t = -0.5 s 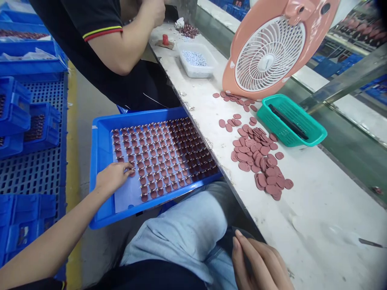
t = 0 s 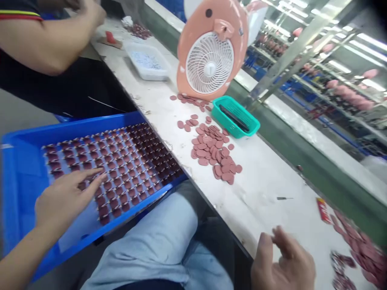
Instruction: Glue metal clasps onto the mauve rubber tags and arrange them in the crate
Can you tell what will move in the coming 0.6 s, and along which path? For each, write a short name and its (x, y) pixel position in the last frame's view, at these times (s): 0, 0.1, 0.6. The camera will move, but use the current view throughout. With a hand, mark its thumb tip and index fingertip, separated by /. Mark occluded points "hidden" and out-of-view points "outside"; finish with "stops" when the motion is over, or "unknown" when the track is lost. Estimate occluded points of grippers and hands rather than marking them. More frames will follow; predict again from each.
clear glue bottle: (259, 197) (259, 197) (264, 221)
left hand: (109, 175)/(110, 168) (164, 171)/(167, 160) (197, 201)/(210, 207)
right hand: (256, 230)/(282, 226) (263, 217)/(299, 212) (251, 213)/(244, 208)

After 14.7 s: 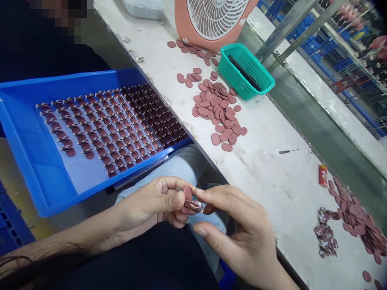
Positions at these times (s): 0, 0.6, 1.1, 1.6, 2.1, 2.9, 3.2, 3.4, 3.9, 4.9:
mauve oval rubber tag: (187, 196) (186, 193) (179, 192) (194, 157) (155, 152) (63, 158) (66, 158) (67, 158) (68, 159) (56, 158)
metal clasp: (195, 206) (190, 206) (183, 204) (184, 166) (140, 151) (56, 154) (59, 154) (60, 154) (62, 154) (52, 153)
left hand: (189, 196)/(192, 198) (190, 194)/(189, 196) (184, 190)/(188, 190) (188, 176)/(177, 172) (164, 154)/(161, 159) (61, 153)/(71, 156) (66, 154)/(74, 162) (66, 154)/(76, 161) (66, 155)/(76, 161) (115, 164)/(129, 156)
right hand: (194, 222)/(194, 197) (192, 210)/(187, 204) (188, 205)/(184, 198) (195, 178)/(194, 166) (164, 180)/(159, 170) (236, 178)/(245, 169) (236, 178)/(244, 170) (237, 180)/(244, 172) (237, 180)/(244, 171) (239, 180)/(236, 179)

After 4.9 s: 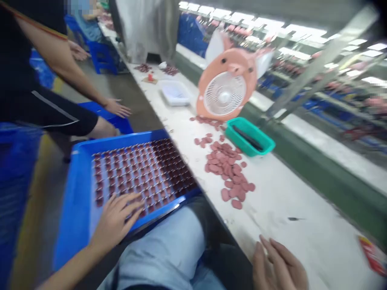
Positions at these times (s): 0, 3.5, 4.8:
right hand: (257, 249)/(253, 246) (289, 272)/(289, 267) outside

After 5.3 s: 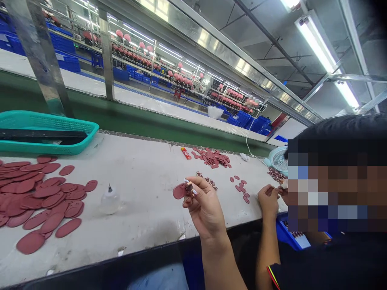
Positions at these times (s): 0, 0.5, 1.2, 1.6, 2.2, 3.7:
mauve rubber tag with metal clasp: (183, 190) (100, 270) outside outside outside outside
right hand: (189, 182)/(184, 181) (101, 250)/(102, 249) (82, 275)/(86, 277) (79, 286)/(79, 289) outside/(74, 289) outside

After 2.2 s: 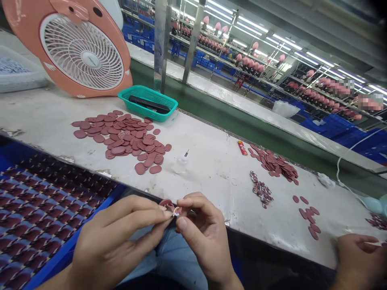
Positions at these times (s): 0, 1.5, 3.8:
mauve rubber tag with metal clasp: (171, 209) (165, 222) hidden
left hand: (160, 213)/(171, 217) (145, 249)/(158, 249) unknown
right hand: (175, 220)/(177, 205) (170, 241)/(170, 235) unknown

